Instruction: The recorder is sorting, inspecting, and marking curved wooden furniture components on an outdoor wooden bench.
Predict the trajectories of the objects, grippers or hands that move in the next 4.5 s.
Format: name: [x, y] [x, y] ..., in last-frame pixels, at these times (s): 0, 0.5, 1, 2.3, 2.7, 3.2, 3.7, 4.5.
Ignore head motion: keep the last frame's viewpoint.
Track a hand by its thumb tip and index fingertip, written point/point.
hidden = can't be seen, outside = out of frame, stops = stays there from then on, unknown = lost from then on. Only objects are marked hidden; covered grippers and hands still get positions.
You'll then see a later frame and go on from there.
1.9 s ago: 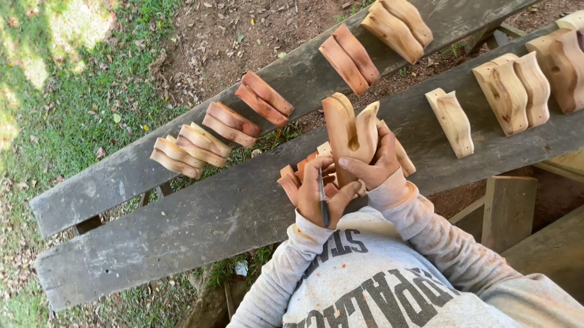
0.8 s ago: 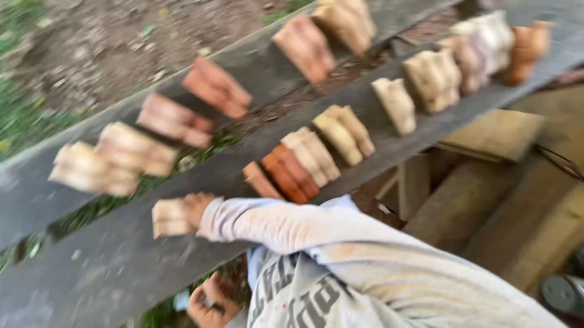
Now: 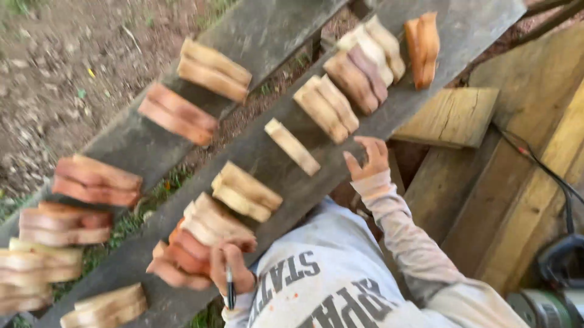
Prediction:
cream curved wooden hook: [368, 53] [368, 53] [368, 53] [404, 82] [363, 145] [317, 170] stops
beige curved wooden hook: [387, 46] [387, 46] [387, 46] [422, 61] [378, 134] [330, 159] [326, 156] [326, 156]
left hand: [225, 245]/[227, 237] [274, 197]/[272, 194] [274, 191]/[272, 189] [282, 183]/[280, 181] [287, 183]/[285, 184] [274, 213]/[271, 211] [275, 212]/[274, 211] [266, 219]/[266, 218]
right hand: [347, 154]/[354, 138] [350, 138]/[374, 109] [375, 106]/[402, 79] [398, 78]/[441, 47] [359, 144]/[397, 123] [319, 175]/[345, 152] [334, 199]/[354, 169] [342, 184]/[345, 161]

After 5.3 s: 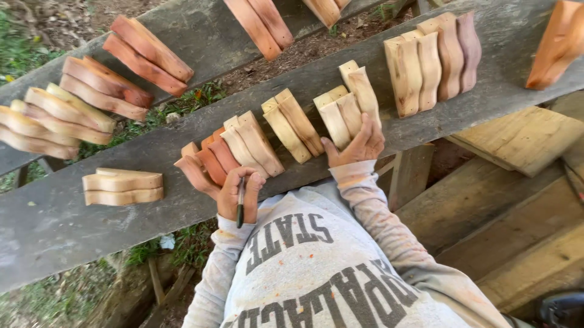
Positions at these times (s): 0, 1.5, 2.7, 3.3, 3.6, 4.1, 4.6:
cream curved wooden hook: [331, 120] [318, 130] stops
beige curved wooden hook: [349, 112] [329, 123] stops
pale grained curved wooden hook: [242, 148] [242, 148] [242, 148] [242, 148] [238, 146] [234, 148] [246, 162]
light tan curved wooden hook: [260, 144] [260, 144] [260, 144] [260, 144] [249, 135] [247, 137] [262, 150]
left hand: [258, 174]/[257, 173] [233, 199]/[235, 196] [198, 214]/[202, 215] [198, 213]/[201, 213] [196, 215]/[199, 215] [210, 209]/[211, 209] [254, 183]/[245, 168]
right hand: [317, 140]/[362, 113] [352, 156]/[356, 145] [233, 167]/[252, 129] [232, 170]/[250, 131] [242, 166]/[254, 132] [243, 170]/[256, 129] [258, 192]/[270, 142]

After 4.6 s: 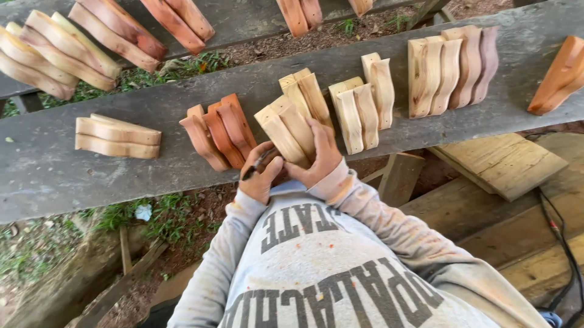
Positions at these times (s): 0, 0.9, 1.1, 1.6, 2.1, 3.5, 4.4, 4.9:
pale grained curved wooden hook: [278, 135] [296, 149] [306, 147] [318, 141] [332, 139] [333, 137] [328, 116] [336, 128]
light tan curved wooden hook: [297, 126] [316, 142] [325, 140] [342, 134] [395, 124] [400, 130] [401, 133] [402, 138]
left hand: [278, 159]/[269, 144] [292, 163]/[281, 143] [313, 171]/[291, 141] [329, 166]/[306, 137] [345, 162]/[322, 134] [339, 154]/[322, 135] [339, 137]/[322, 139] [344, 84]/[338, 80]
right hand: [284, 168]/[308, 120] [322, 162]/[322, 136] [335, 159]/[334, 131] [351, 159]/[351, 131] [401, 146]/[409, 118] [405, 149]/[413, 124] [406, 155]/[413, 129] [408, 157]/[414, 133]

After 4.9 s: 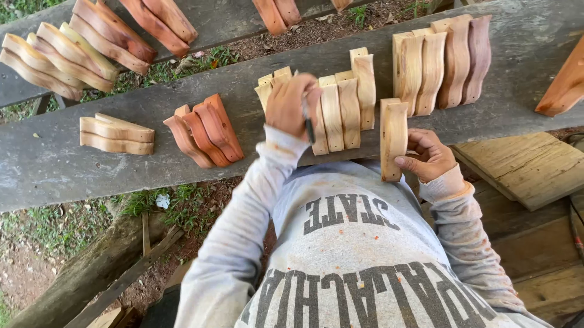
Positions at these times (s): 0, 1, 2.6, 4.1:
pale yellowish curved wooden hook: [364, 87] [392, 67] hidden [258, 123]
light tan curved wooden hook: [393, 139] [387, 138] [379, 110] [372, 100]
left hand: [320, 89]/[315, 85] [382, 55]/[367, 44] unknown
right hand: [396, 160]/[404, 135] [395, 167]/[395, 142] [384, 130]/[386, 110] [380, 119]/[386, 99]

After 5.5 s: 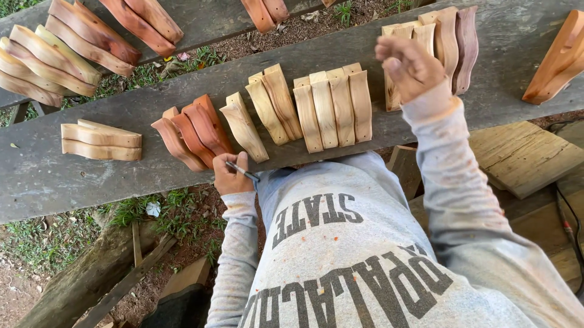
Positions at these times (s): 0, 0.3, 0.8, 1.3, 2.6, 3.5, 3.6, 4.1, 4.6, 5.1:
left hand: [241, 153]/[235, 161] [239, 171]/[249, 172] [259, 170]/[263, 174] [262, 163]/[260, 164] [265, 162]/[265, 164] [262, 163]/[262, 165] [261, 163]/[261, 165] [257, 165]/[257, 166] [258, 167]/[258, 169] [261, 167]/[260, 169]
right hand: [381, 63]/[378, 44] [387, 119]/[388, 109] [364, 141]/[375, 120] [353, 145]/[373, 122] [341, 155]/[369, 129] [332, 143]/[376, 110] [331, 141]/[374, 107] [341, 136]/[381, 108] [335, 119]/[377, 89] [334, 115]/[371, 89]

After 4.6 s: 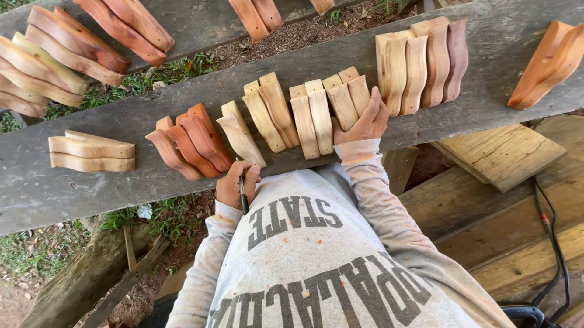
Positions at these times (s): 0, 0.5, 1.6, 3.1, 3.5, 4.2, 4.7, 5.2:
light tan curved wooden hook: [359, 93] [355, 90] [357, 100] [353, 107] stops
left hand: [255, 167]/[255, 168] [258, 167]/[257, 169] [251, 169]/[251, 172] [298, 98]/[298, 88] stops
right hand: [331, 117]/[374, 86] [330, 113]/[369, 87] [333, 132]/[369, 98] [357, 123]/[360, 104] [356, 121]/[360, 102] [355, 122]/[360, 104] [322, 133]/[360, 103] [334, 134]/[364, 105]

